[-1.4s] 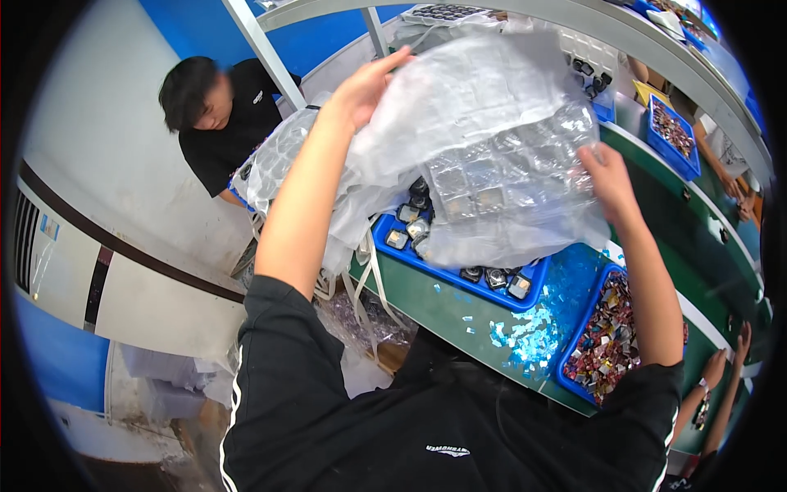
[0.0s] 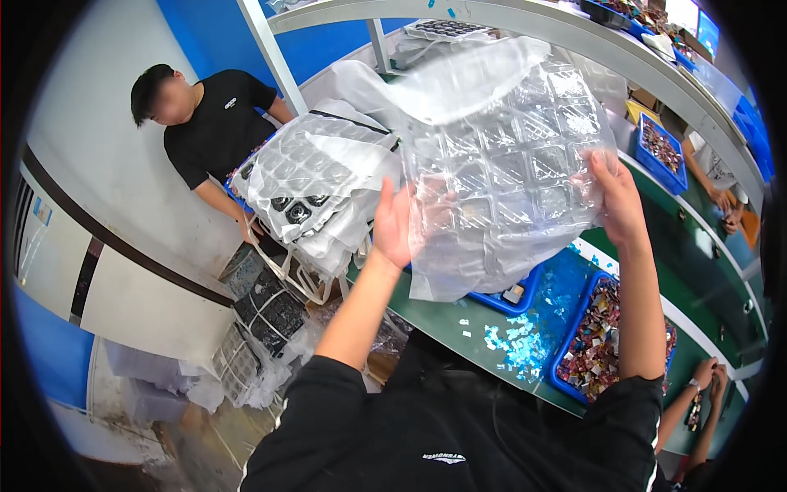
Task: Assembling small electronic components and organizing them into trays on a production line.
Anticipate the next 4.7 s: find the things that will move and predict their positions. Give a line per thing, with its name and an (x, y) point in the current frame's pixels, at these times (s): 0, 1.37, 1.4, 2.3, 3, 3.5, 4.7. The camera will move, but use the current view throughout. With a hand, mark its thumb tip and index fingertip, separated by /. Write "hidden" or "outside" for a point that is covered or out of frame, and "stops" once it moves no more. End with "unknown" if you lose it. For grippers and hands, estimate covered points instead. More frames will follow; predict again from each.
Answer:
clear plastic compartment tray: (507, 160) (468, 154) (458, 149) (297, 391) (360, 323) stops
white foam wrapping sheet: (492, 135) (515, 167) (524, 161) (318, 380) (371, 401) (346, 435) hidden
left hand: (388, 175)/(428, 160) (465, 225)/(476, 212) (455, 219)/(472, 209) (325, 430)/(321, 408) (378, 354)/(377, 358) (336, 467)/(328, 470) (357, 410)/(351, 402)
right hand: (594, 155)/(580, 156) (581, 168)/(572, 169) (588, 165)/(578, 165) (374, 397)/(369, 383) (402, 447)/(380, 438) (333, 435)/(319, 429) (351, 163)/(356, 156)

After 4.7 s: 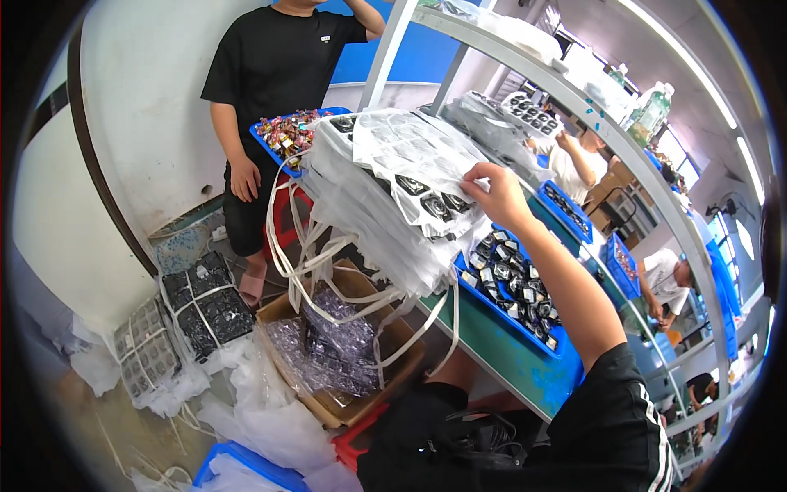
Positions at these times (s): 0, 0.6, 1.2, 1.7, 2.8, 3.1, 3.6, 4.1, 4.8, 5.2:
white foam wrapping sheet: (412, 154) (480, 135) (472, 144) (434, 151) (441, 150) (481, 150) (521, 189) (513, 202) (534, 229) (574, 199)
black plastic compartment tray: (412, 178) (412, 178) (411, 172) (401, 169) (418, 178) (468, 179) (506, 209) stops
batch of black electronic components: (424, 191) (424, 191) (415, 169) hidden (466, 190) (506, 201) (544, 250) (546, 295) stops
left hand: (300, 450)/(290, 440) (394, 226)/(381, 204) (372, 180)/(366, 206) (420, 140)/(422, 153) (421, 82)/(414, 84) (483, 76)/(477, 71) (552, 128)/(546, 125) (524, 162)/(511, 126) (586, 187)/(583, 181) (594, 197)/(577, 158)
right hand: (466, 186)/(469, 181) (560, 97)/(552, 99) (537, 119)/(530, 118) (419, 187)/(426, 154) (504, 153)/(502, 148) (539, 174)/(536, 169) (539, 204)/(559, 168) (530, 190)/(527, 172) (556, 208)/(549, 190) (618, 172)/(606, 164)

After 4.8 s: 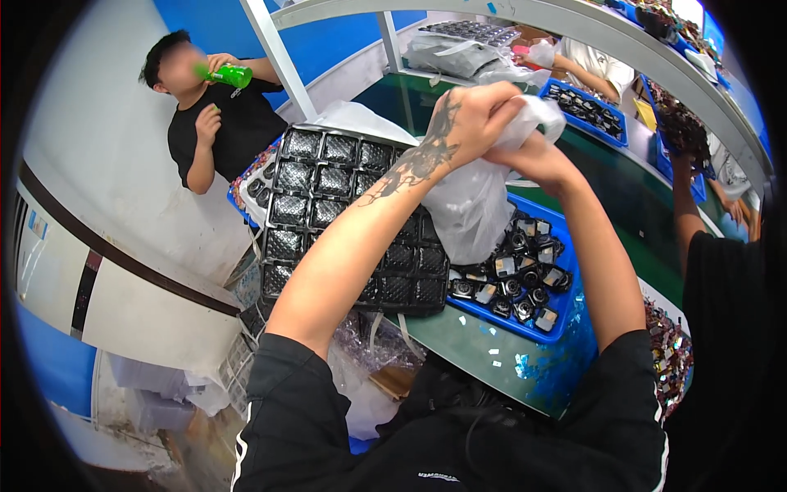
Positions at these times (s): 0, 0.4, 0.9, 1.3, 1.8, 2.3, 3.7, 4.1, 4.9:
white foam wrapping sheet: (480, 184) (506, 130) (501, 129) (463, 243) (347, 464) (349, 483) hidden hidden hidden
black plastic compartment tray: (354, 221) (354, 221) (354, 221) (354, 221) (355, 211) (395, 124) (357, 326) (357, 326) hidden
black plastic compartment tray: hidden hidden hidden hidden (301, 209) (301, 209) (301, 209) (324, 192) (325, 185)
batch of black electronic components: hidden hidden hidden hidden hidden (301, 209) (301, 209) (323, 192) (319, 187)
left hand: (514, 105)/(511, 95) (507, 127)/(481, 70) (508, 85)/(490, 66) (351, 272)/(340, 236) (323, 470)/(317, 475) outside (271, 358)/(276, 357) (293, 225)/(289, 245) (268, 208)/(264, 210)
right hand: (482, 154)/(480, 125) (541, 61)/(519, 58) (532, 74)/(522, 67) (425, 221)/(406, 177) (399, 287)/(368, 246) (462, 276)/(478, 241) (325, 212)/(330, 204) (382, 135)/(389, 130) (358, 110)/(365, 103)

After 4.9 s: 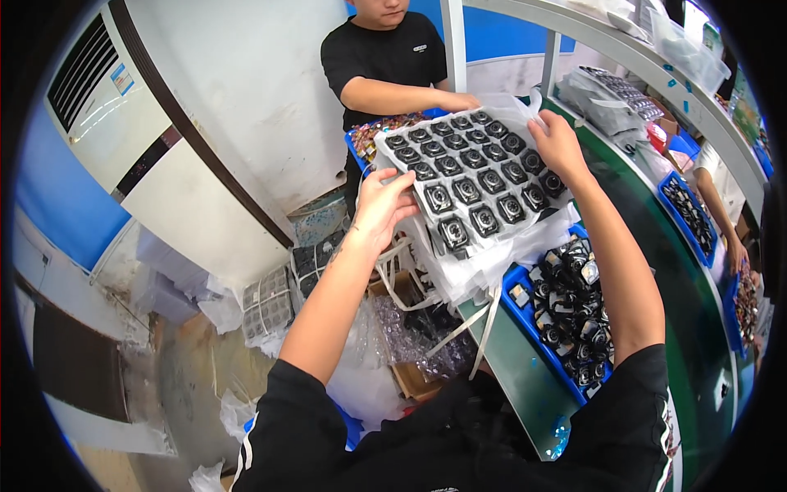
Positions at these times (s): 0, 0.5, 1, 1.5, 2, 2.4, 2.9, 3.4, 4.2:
black plastic compartment tray: (473, 178) (467, 181) (482, 174) (523, 194) (565, 245) (606, 240) (620, 193) (635, 182) (552, 0)
white foam wrapping sheet: (477, 178) (467, 181) (482, 168) (521, 160) (548, 174) (603, 228) (628, 242) (630, 279) (655, 234)
batch of black electronic components: (473, 178) (467, 182) (483, 174) (548, 200) (591, 242) (618, 336) stops
left hand: (412, 172)/(401, 171) (414, 159)/(400, 170) (418, 139)/(412, 137) (519, 174)/(503, 166) (552, 261)/(541, 237) (571, 279)/(571, 266) (576, 268)/(569, 249) (605, 235)/(593, 218) (670, 121)/(641, 115)
right hand: (530, 125)/(536, 121) (524, 138)/(517, 120) (543, 124)/(535, 126) (555, 123)/(536, 118) (571, 146)/(566, 149) (596, 194)/(594, 184) (640, 222)/(633, 214) (645, 272)/(636, 244) (620, 268)/(612, 250)

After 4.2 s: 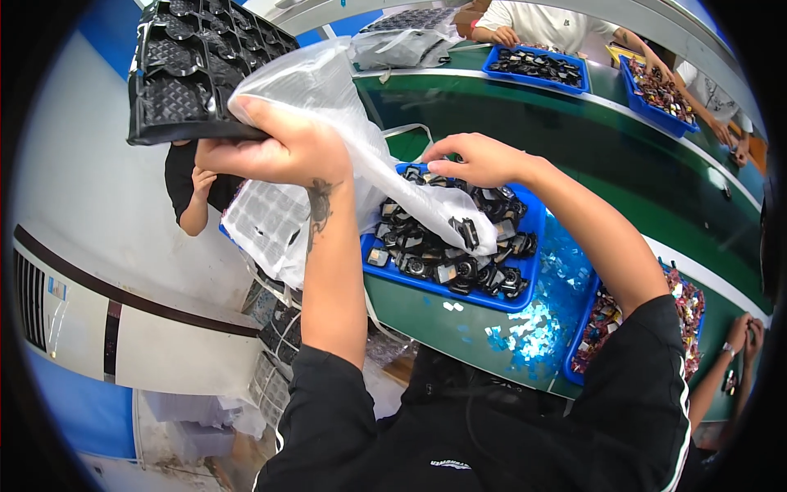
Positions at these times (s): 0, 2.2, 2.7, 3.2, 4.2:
black plastic compartment tray: (203, 68) (377, 345) stops
white foam wrapping sheet: (357, 141) (349, 395) (370, 391) (349, 445) hidden
handful of black electronic components: hidden (513, 157) (517, 158) (496, 167) (497, 164)
left hand: (229, 98)/(220, 118) (383, 374)/(383, 374) (330, 391)/(333, 382) (329, 439)/(325, 432) (313, 402)/(303, 398)
right hand: (431, 174)/(423, 164) (528, 148)/(515, 138) (526, 174)/(505, 159) (507, 183)/(488, 163) (501, 180)/(481, 161)

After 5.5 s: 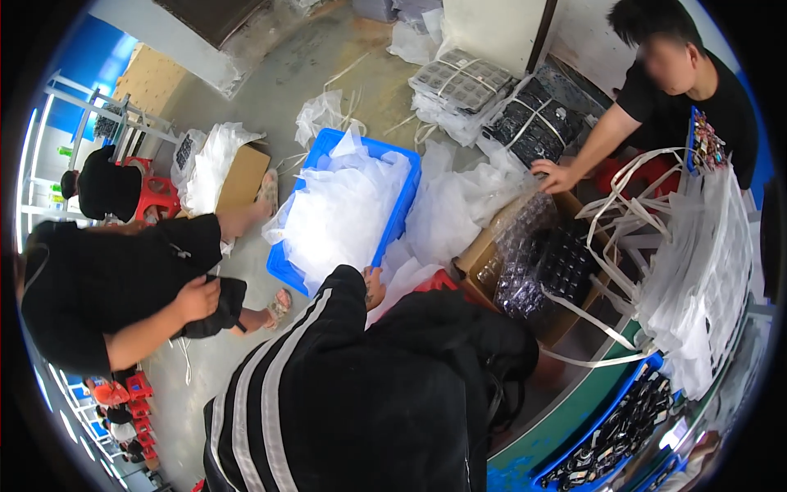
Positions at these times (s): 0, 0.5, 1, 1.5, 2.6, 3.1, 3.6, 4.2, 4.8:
left hand: (360, 286)/(357, 269) (364, 264)/(358, 262) (388, 279)/(379, 269) (246, 198)/(228, 194) (489, 396)/(487, 396) (528, 456)/(540, 463) (516, 461)/(529, 468) (517, 483)/(531, 487) (568, 462)/(582, 466)
right hand: (573, 450)/(585, 458) (578, 487)/(591, 488) (625, 442)/(651, 428) (627, 488)/(653, 475) outside outside outside outside outside

